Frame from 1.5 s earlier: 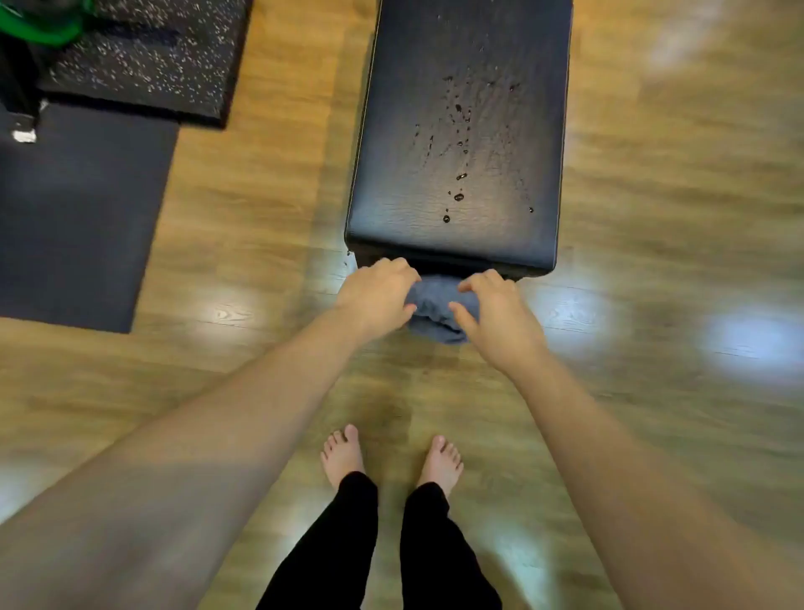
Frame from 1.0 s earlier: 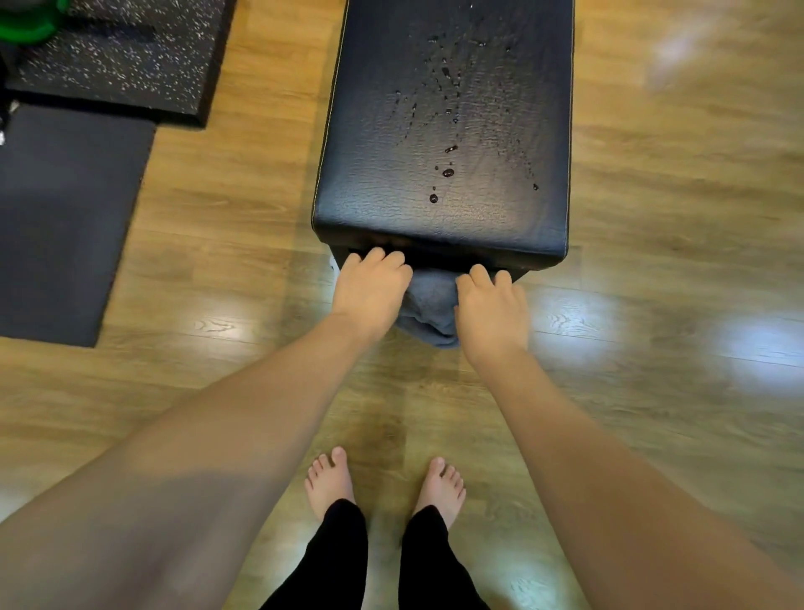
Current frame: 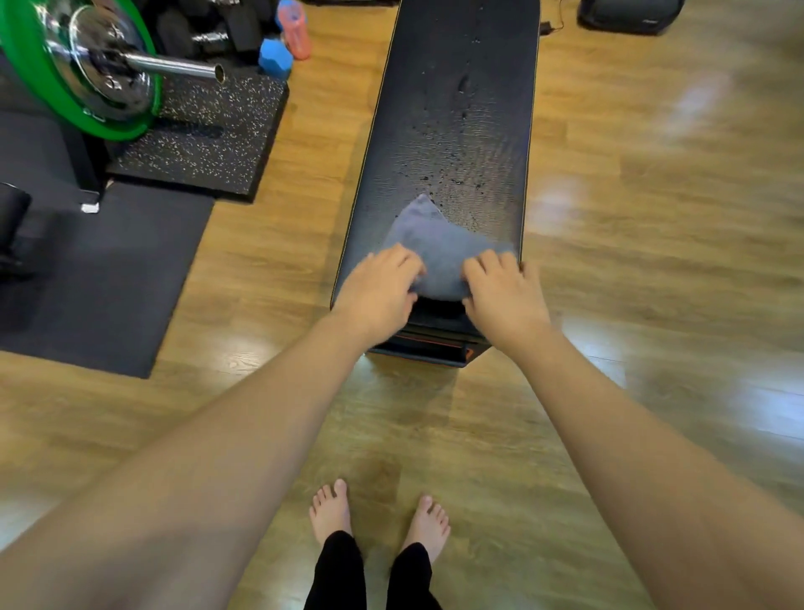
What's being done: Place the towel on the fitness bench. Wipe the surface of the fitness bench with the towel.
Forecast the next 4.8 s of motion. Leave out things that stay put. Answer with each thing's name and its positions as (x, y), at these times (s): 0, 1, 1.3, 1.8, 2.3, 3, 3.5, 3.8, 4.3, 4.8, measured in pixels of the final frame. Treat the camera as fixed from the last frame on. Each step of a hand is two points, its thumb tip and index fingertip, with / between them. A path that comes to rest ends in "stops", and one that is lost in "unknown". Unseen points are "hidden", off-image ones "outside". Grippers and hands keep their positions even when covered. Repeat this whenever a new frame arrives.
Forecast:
gray towel: (437, 252) (420, 250) (431, 248) (453, 190) (453, 206) (397, 265) (402, 218) (423, 245) (430, 244) (440, 188)
left hand: (412, 291)/(418, 271) (390, 260)/(364, 255) (379, 261)/(348, 268) (421, 316)/(408, 336) (424, 324)/(404, 335) (427, 319)/(410, 334) (427, 322)/(407, 337) (426, 323)/(409, 338) (426, 324)/(409, 333) (426, 328)/(408, 341)
right hand: (475, 302)/(478, 279) (439, 313)/(409, 269) (460, 311)/(419, 275) (461, 231)/(435, 194) (496, 236)/(455, 216) (448, 286)/(408, 278) (435, 265)/(396, 244) (475, 269)/(435, 260) (477, 285)/(435, 270) (468, 238)/(434, 211)

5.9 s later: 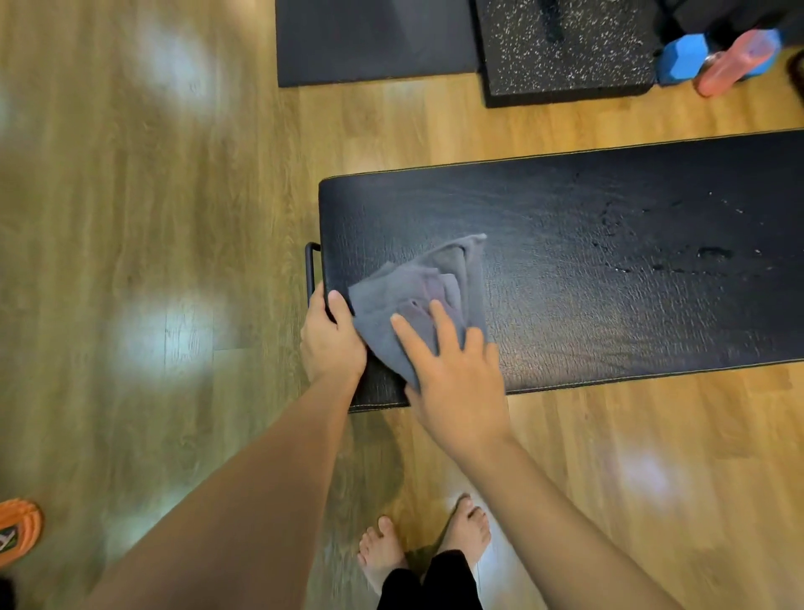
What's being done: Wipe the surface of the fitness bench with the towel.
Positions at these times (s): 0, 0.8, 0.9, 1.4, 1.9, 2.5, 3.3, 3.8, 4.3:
gray towel: (425, 302) (440, 296) (504, 272) (409, 295) (529, 239) (483, 314) (495, 298) (507, 274) (551, 186)
left hand: (331, 290)/(324, 284) (328, 292)/(322, 283) (327, 294)/(319, 283) (332, 292)/(329, 289) (332, 289)/(311, 280) (394, 323)/(348, 293) stops
right hand: (413, 384)/(405, 321) (439, 375)/(426, 316) (488, 346)/(487, 284) (405, 370)/(387, 314) (502, 310)/(508, 247) (505, 400)/(467, 343) (533, 359)/(490, 322) (516, 353)/(483, 304) (552, 241)/(530, 190)

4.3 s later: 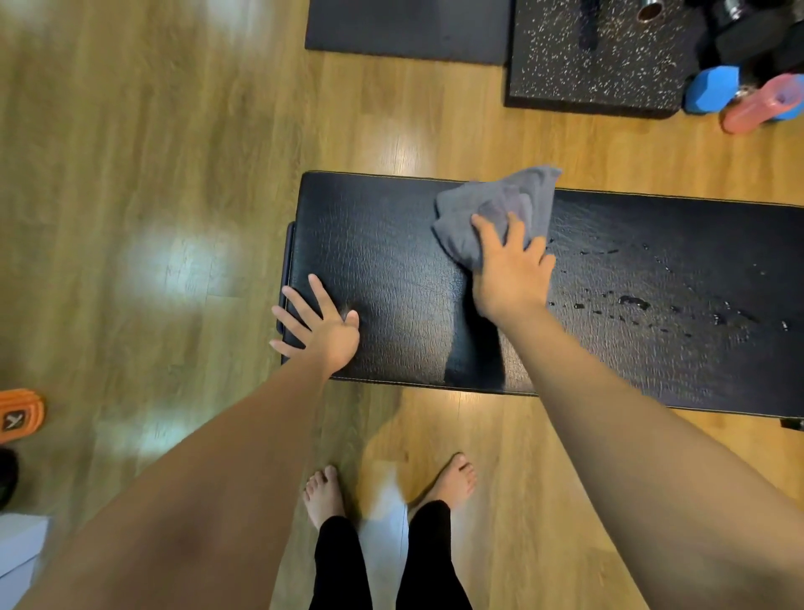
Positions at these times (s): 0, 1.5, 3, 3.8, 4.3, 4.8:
gray towel: (498, 219) (522, 239) (572, 225) (621, 231) (557, 326) (690, 256)
left hand: (347, 311)/(309, 278) (348, 311)/(310, 279) (451, 323)/(427, 269) (451, 326)/(430, 270) (504, 332)/(437, 270) (526, 322)/(520, 333)
right hand: (489, 267)/(479, 219) (504, 287)/(506, 239) (563, 281)/(562, 233) (602, 284)/(611, 235) (550, 402)/(536, 345) (647, 298)/(663, 252)

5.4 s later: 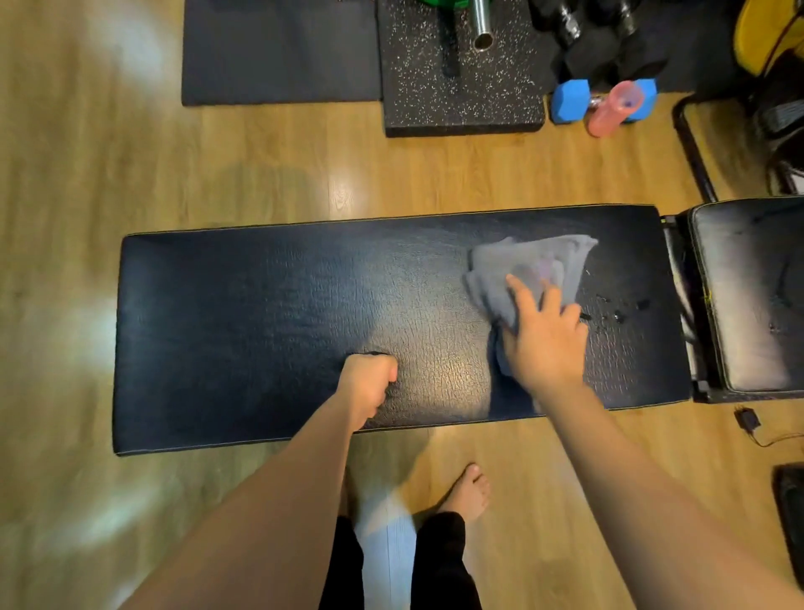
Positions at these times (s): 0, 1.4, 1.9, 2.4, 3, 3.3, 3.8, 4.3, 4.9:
gray towel: (528, 283) (506, 361) (620, 300) (645, 285) (594, 322) (660, 227) (580, 271) (599, 319) (683, 291)
left hand: (391, 379)/(381, 377) (394, 370)/(393, 378) (529, 381)/(481, 302) (531, 390)/(475, 303) (533, 392)/(476, 305) (530, 394)/(475, 305) (528, 396)/(477, 304) (531, 392)/(477, 302) (637, 354)/(597, 294)
right hand: (507, 326)/(516, 280) (525, 434)/(498, 379) (589, 353)/(600, 302) (625, 336)/(639, 288) (582, 392)/(583, 332) (636, 250)/(663, 215) (585, 338)/(571, 288) (601, 383)/(575, 340) (672, 335)/(681, 289)

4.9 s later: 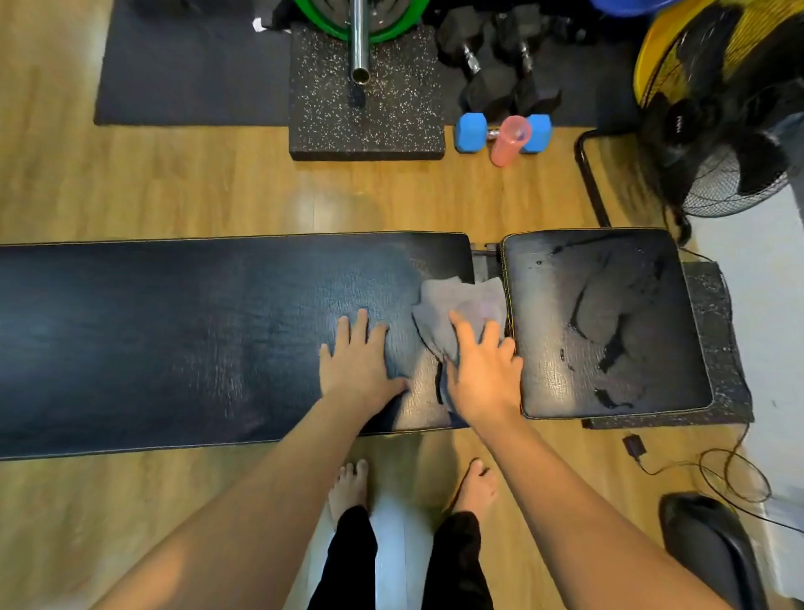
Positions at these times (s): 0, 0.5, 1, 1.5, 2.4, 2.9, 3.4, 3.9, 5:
gray towel: (460, 317) (461, 317) (453, 341) (461, 303) (610, 280) (577, 338) (617, 269) (601, 286) (583, 255)
left hand: (411, 378)/(383, 317) (425, 387)/(392, 309) (441, 398)/(394, 311) (442, 394)/(392, 310) (454, 342)/(415, 303) (443, 344)/(409, 308) stops
right hand: (449, 359)/(457, 315) (460, 372)/(459, 321) (455, 394)/(444, 348) (451, 367)/(447, 317) (607, 329)/(616, 283) (589, 405)/(580, 348) (602, 314)/(613, 272) (603, 330)/(606, 285) (575, 299)/(574, 255)

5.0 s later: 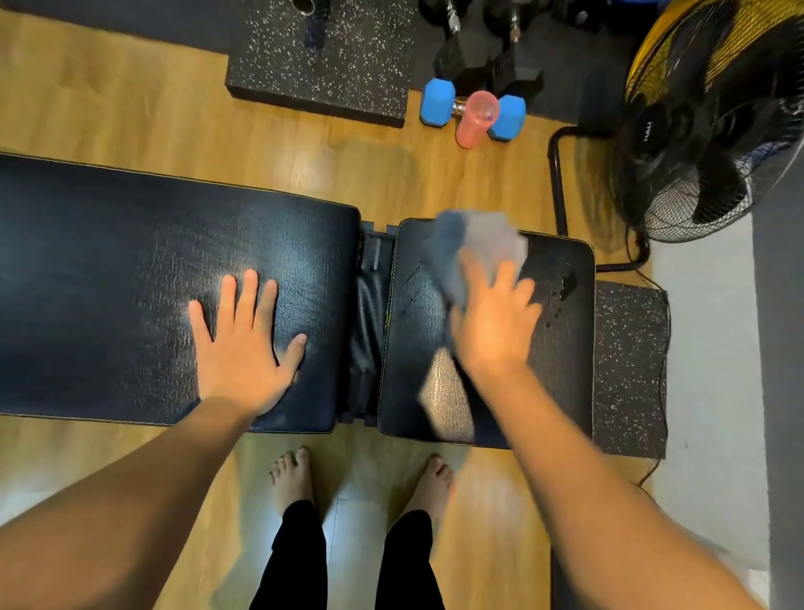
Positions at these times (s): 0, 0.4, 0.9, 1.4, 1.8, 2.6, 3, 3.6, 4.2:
gray towel: (475, 258) (472, 317) (489, 348) (576, 253) (518, 354) (479, 304) (555, 275) (581, 264) (571, 303)
left hand: (296, 333)/(265, 284) (300, 329)/(265, 284) (438, 360)/(414, 310) (470, 351)/(421, 307) (486, 422)/(425, 316) (485, 423)/(424, 322) (487, 423)/(429, 317) stops
right hand: (459, 307)/(465, 255) (485, 377)/(477, 327) (487, 431)/(487, 366) (559, 284)/(580, 241) (518, 425)/(521, 364) (492, 362)/(482, 311) (532, 326)/(547, 272) (557, 300)/(580, 250) (556, 343)/(575, 297)

